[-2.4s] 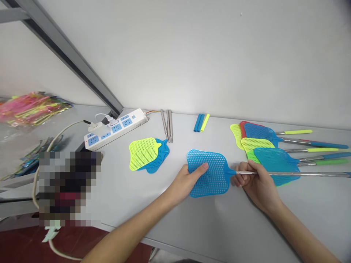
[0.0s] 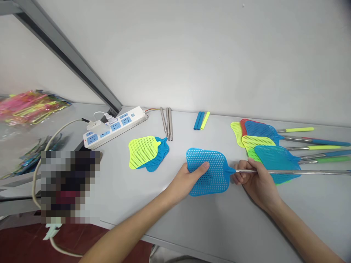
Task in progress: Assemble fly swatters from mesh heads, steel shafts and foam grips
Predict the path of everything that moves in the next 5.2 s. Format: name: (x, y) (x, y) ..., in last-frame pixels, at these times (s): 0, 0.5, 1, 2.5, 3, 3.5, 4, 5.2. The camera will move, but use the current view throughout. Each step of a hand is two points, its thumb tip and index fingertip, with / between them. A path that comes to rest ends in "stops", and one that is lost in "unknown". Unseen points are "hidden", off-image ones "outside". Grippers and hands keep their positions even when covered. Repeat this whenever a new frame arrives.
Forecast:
left hand: (209, 162)/(215, 162) (209, 163)/(212, 162) (208, 163)/(213, 163) (211, 167)/(215, 169) (211, 165)/(214, 165) (212, 166)/(214, 163) (212, 167)/(213, 163) (214, 171)/(217, 169)

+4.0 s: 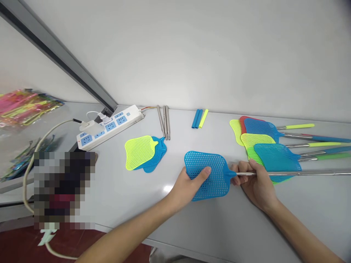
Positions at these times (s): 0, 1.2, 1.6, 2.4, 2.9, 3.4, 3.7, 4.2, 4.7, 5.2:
blue fly swatter with telescopic steel shaft and blue grip: (247, 174) (249, 171) (247, 171) (246, 171) (244, 164) (246, 169) (245, 170) (252, 171) (246, 169) (241, 168)
left hand: (210, 167)/(212, 163) (213, 172)/(216, 169) (212, 172)/(217, 167) (210, 167)/(214, 164) (206, 163)/(210, 159) (211, 169)/(212, 163) (210, 168)/(212, 162) (215, 170)/(218, 165) (210, 168)/(213, 162) (206, 164)/(209, 159)
right hand: (248, 157)/(252, 181) (249, 157)/(251, 176) (247, 157)/(252, 177) (248, 158)/(253, 177) (296, 148)/(298, 159) (292, 153)/(296, 169) (293, 154)/(296, 169) (324, 156)/(335, 168) (309, 154)/(312, 167) (293, 156)/(298, 170)

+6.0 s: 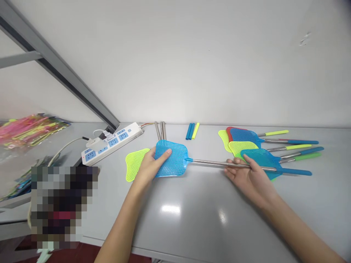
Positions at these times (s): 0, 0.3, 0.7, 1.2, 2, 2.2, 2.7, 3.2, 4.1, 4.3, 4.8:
blue fly swatter with telescopic steel shaft and blue grip: (206, 162) (197, 163) (199, 166) (208, 177) (213, 189) (213, 186) (207, 179) (213, 183) (227, 196) stops
left hand: (172, 150)/(171, 150) (166, 151)/(155, 140) (195, 171)/(199, 164) (204, 181)/(198, 184) (199, 194)/(203, 196) (202, 192)/(204, 196) (204, 183)/(200, 187) (208, 189)/(198, 195) (220, 203)/(214, 213) (219, 203)/(213, 214) (220, 204)/(212, 215)
right hand: (243, 155)/(243, 162) (231, 161)/(222, 166) (229, 164)/(220, 166) (230, 164)/(238, 182) (223, 172)/(231, 192) (222, 171)/(230, 191) (225, 166)/(232, 185) (242, 155)/(244, 175) (248, 165)/(256, 185) (250, 165)/(256, 187) (244, 170)/(249, 192)

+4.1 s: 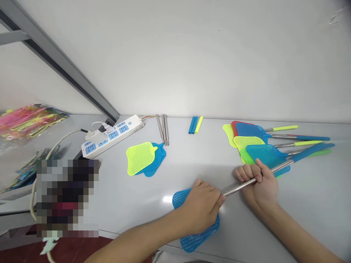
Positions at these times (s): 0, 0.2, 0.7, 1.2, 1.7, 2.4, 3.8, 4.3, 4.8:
blue fly swatter with telescopic steel shaft and blue grip: (231, 191) (231, 192) (231, 193) (228, 190) (225, 186) (223, 184) (228, 190) (230, 195) (229, 198)
left hand: (224, 198)/(216, 208) (223, 198)/(216, 209) (223, 199)/(215, 210) (223, 196)/(215, 207) (221, 191)/(212, 202) (218, 194)/(208, 195) (225, 196)/(218, 203) (226, 199)/(219, 209) (228, 201)/(224, 209)
right hand: (255, 160)/(262, 181) (256, 161)/(261, 183) (250, 165)/(254, 189) (239, 165)/(247, 189) (235, 162)/(243, 184) (242, 158)/(243, 181) (248, 161)/(256, 177) (242, 165)/(249, 184) (241, 168)/(249, 190)

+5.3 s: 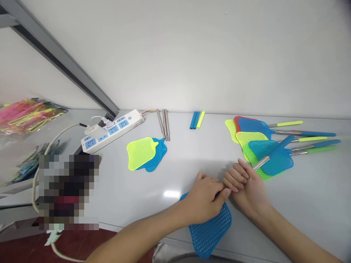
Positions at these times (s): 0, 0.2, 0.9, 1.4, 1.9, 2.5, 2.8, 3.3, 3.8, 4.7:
blue fly swatter with telescopic steel shaft and blue grip: (230, 189) (231, 187) (230, 187) (229, 188) (229, 186) (220, 177) (220, 177) (220, 175) (221, 177) (224, 180)
left hand: (228, 192)/(225, 201) (227, 190)/(220, 200) (226, 192)/(218, 201) (224, 192)/(217, 202) (225, 190)/(215, 201) (217, 181)/(209, 188) (218, 180)/(209, 186) (217, 179)/(208, 185) (216, 180)/(209, 187) (218, 183)/(212, 191)
right hand: (240, 161)/(247, 180) (239, 159)/(246, 176) (256, 154)/(266, 169) (258, 159)/(265, 176) (254, 158)/(262, 173) (249, 158)/(257, 171) (252, 159)/(259, 170) (261, 157)/(265, 165) (260, 157)/(265, 168) (258, 158)/(266, 173)

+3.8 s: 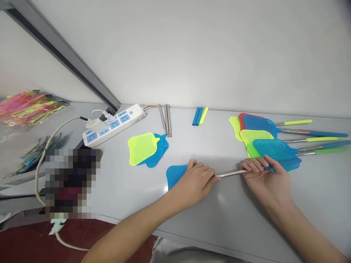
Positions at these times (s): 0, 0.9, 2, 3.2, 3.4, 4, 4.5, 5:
blue fly swatter with telescopic steel shaft and blue grip: (223, 175) (226, 178) (226, 178) (226, 178) (228, 181) stops
left hand: (218, 178)/(211, 185) (220, 181)/(213, 188) (221, 182)/(212, 190) (221, 183)/(213, 190) (223, 185)/(215, 192) (223, 187)/(216, 195) stops
right hand: (265, 156)/(269, 167) (263, 157)/(270, 173) (257, 154)/(268, 168) (256, 155)/(266, 168) (260, 157)/(269, 172) (262, 160)/(269, 177) (258, 163)/(266, 181) (257, 159)/(266, 175)

